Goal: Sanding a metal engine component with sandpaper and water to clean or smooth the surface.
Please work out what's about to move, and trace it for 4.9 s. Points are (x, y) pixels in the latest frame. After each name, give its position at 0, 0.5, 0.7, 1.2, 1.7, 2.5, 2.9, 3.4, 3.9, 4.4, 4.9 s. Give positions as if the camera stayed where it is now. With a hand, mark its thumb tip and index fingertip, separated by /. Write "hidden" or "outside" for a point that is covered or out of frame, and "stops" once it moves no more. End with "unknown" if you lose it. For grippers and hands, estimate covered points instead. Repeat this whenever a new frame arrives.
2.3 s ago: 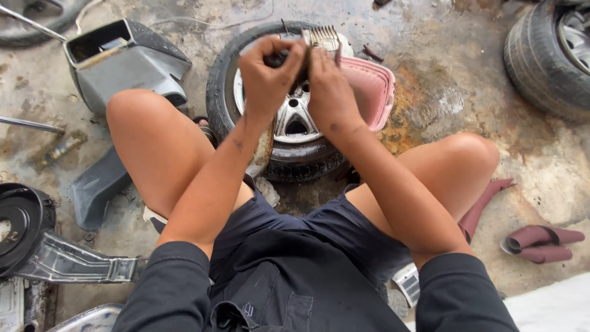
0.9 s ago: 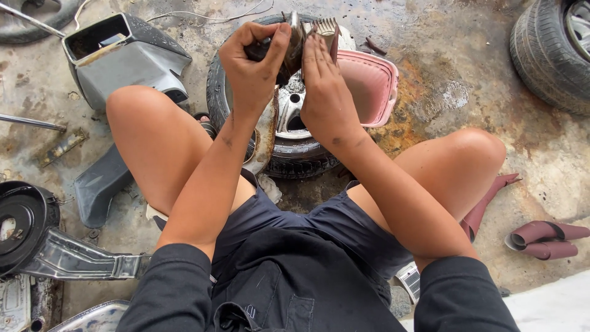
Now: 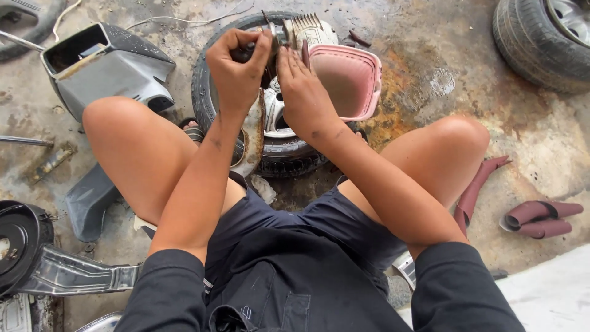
dark finned metal engine component: (261, 51) (261, 59) (259, 56) (270, 61) (270, 57) (259, 59) (268, 61) (264, 57) (262, 53) (266, 59) (266, 55)
folded piece of maroon sandpaper: (303, 53) (301, 53) (302, 53) (303, 40) (308, 42) (307, 48) (310, 48) (307, 50) (298, 58) (303, 50) (305, 39)
left hand: (266, 35)/(263, 45) (272, 43)/(268, 46) (269, 39)/(263, 47) (268, 45)/(264, 50) (265, 45)/(258, 54) (267, 39)/(265, 44) (281, 45)/(272, 55) (276, 40)/(271, 49) (271, 38)/(264, 47) (278, 43)/(272, 52) (260, 38)/(257, 46)
right hand: (296, 93)/(282, 50) (300, 90)/(283, 46) (297, 93)/(284, 50) (310, 59)/(294, 26) (317, 64)/(303, 32) (299, 89)/(281, 44) (296, 86)/(289, 47) (296, 89)/(286, 48) (283, 97)/(282, 61) (299, 87)/(284, 52) (312, 56)/(299, 29)

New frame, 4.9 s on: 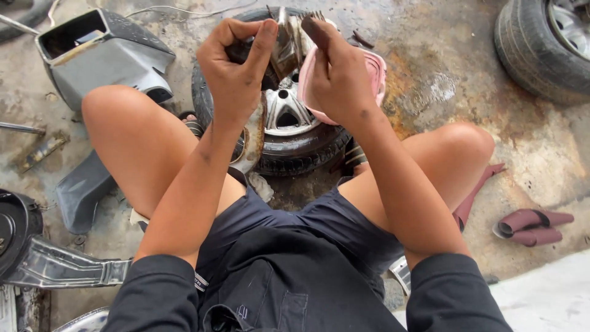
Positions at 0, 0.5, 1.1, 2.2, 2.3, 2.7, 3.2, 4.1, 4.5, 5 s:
dark finned metal engine component: (277, 48) (273, 51) (269, 62) (270, 62) (278, 65) (275, 53) (269, 48) (262, 63) (269, 63) (270, 67)
folded piece of maroon sandpaper: (315, 33) (304, 40) (314, 47) (316, 39) (320, 41) (316, 41) (309, 40) (301, 41) (307, 46) (308, 50)
left hand: (271, 30)/(267, 39) (269, 32)/(265, 37) (281, 42)/(276, 51) (280, 41)/(276, 52) (286, 47)/(281, 55) (272, 33)/(268, 43) (256, 23)/(258, 36) (251, 34)/(251, 51) (259, 38)/(254, 54) (261, 39)/(256, 52)
right hand: (322, 52)/(310, 23) (310, 68)/(301, 31) (303, 86)/(292, 50) (308, 74)/(293, 40) (304, 72)/(291, 59) (321, 58)/(318, 35) (308, 59)/(305, 25) (292, 94)/(275, 38) (298, 96)/(283, 38) (305, 96)/(287, 38)

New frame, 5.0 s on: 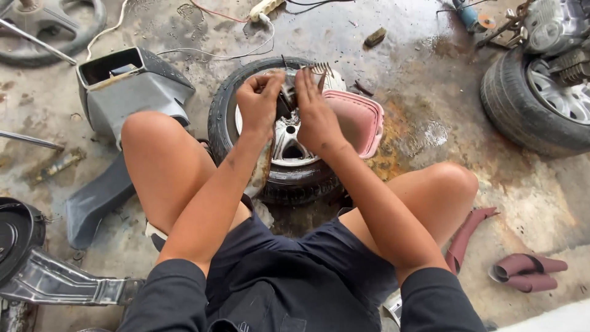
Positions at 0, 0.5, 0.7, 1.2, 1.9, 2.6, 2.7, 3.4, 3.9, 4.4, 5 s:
dark finned metal engine component: (285, 95) (285, 96) (281, 93) (279, 80) (284, 79) (279, 80) (281, 81) (280, 85) (283, 94) (281, 91) (284, 85)
folded piece of maroon sandpaper: (319, 83) (319, 84) (318, 82) (313, 80) (308, 86) (302, 85) (303, 87) (304, 85) (297, 82) (303, 87) (299, 79)
left hand: (280, 72)/(273, 82) (280, 74)/(277, 86) (274, 71)/(272, 81) (267, 57)/(265, 67) (278, 59)/(271, 63) (260, 49)/(262, 64) (266, 51)/(265, 66) (270, 54)/(271, 69) (275, 63)/(269, 90) (280, 63)/(283, 75) (277, 57)/(281, 70)
right hand: (313, 122)/(301, 72) (307, 125)/(300, 79) (310, 122)/(298, 74) (316, 102)/(310, 77) (308, 105)/(305, 79) (303, 105)/(300, 90) (302, 106)/(299, 91) (307, 117)/(285, 94) (309, 118)/(287, 82) (299, 119)/(294, 82) (293, 121)/(288, 74)

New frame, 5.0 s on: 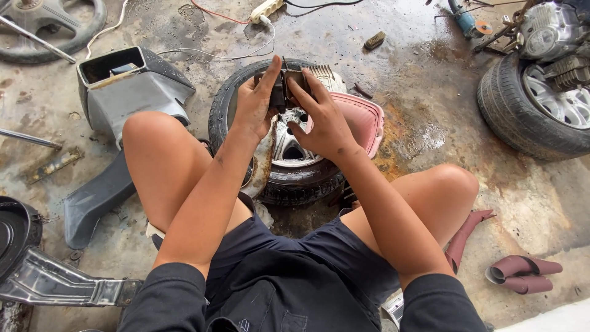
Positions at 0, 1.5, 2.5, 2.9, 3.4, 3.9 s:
dark finned metal engine component: (284, 90) (286, 101) (280, 101) stops
folded piece of maroon sandpaper: (299, 85) (302, 93) (294, 107) (301, 90) (299, 94) (297, 107)
left hand: (277, 63)/(281, 75) (285, 77)/(283, 92) (275, 72)/(271, 86) (282, 76)/(280, 94) (276, 77)/(277, 87) (275, 75)/(273, 91)
right hand: (293, 126)/(288, 80) (293, 141)/(292, 90) (293, 154)/(285, 103) (297, 136)/(291, 83) (305, 142)/(289, 90) (300, 155)/(289, 101)

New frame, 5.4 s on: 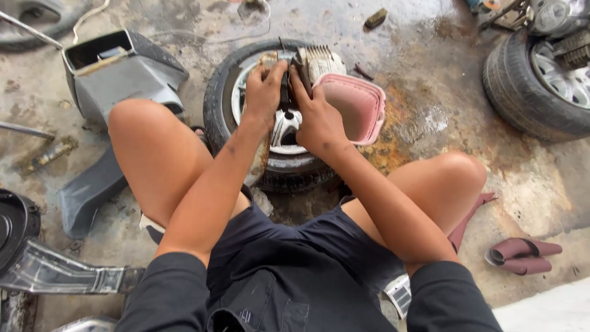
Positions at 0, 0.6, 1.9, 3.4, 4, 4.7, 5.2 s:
dark finned metal engine component: (286, 90) (284, 82) (293, 91) (285, 82) (288, 87) (273, 59) (274, 58)
folded piece of maroon sandpaper: (302, 76) (301, 86) (307, 74) (304, 87) (306, 72) (296, 101) (330, 87)
left hand: (280, 63)/(280, 78) (277, 57)/(282, 68) (289, 62)/(287, 79) (278, 55)/(277, 69) (284, 63)/(283, 76) (248, 31)/(258, 37) (254, 27)/(261, 33)
right hand: (309, 127)/(294, 69) (310, 133)/(292, 76) (313, 122)/(299, 65) (311, 131)/(294, 77) (312, 123)/(297, 66) (306, 140)/(286, 104) (322, 99)/(317, 77)

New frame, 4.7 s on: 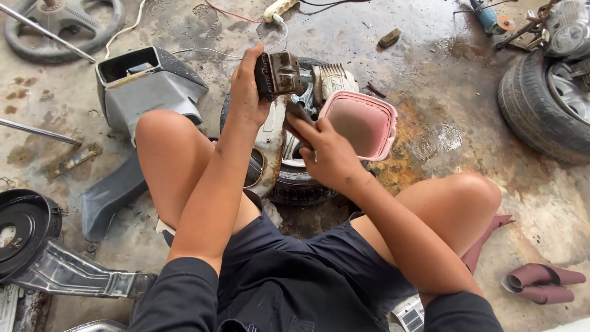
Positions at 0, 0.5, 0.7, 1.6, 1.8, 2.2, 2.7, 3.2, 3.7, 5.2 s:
dark finned metal engine component: (279, 75) (281, 74) (296, 89) (276, 104) (281, 109) (279, 105) (284, 109) (289, 134) (291, 135) (291, 130)
folded piece of maroon sandpaper: (301, 114) (333, 102) (314, 87) (298, 122) (299, 126) (299, 122) (298, 116) (303, 132) (307, 137) (307, 136)
left hand: (256, 48)/(265, 54) (262, 46)/(268, 50) (294, 66)/(287, 66) (290, 108)/(272, 96) (292, 114)/(277, 102) (291, 108)/(277, 99) (291, 103)/(277, 96) (296, 114)/(291, 123) (279, 111)/(283, 118) (280, 110)/(286, 110)
right hand: (310, 152)/(291, 117) (326, 113)/(322, 92) (311, 114)/(306, 84) (343, 117)/(343, 125) (320, 87)/(312, 99) (343, 119)/(338, 127) (299, 131)/(291, 105) (302, 151)/(300, 133) (303, 145)/(305, 129) (299, 156)/(308, 131)

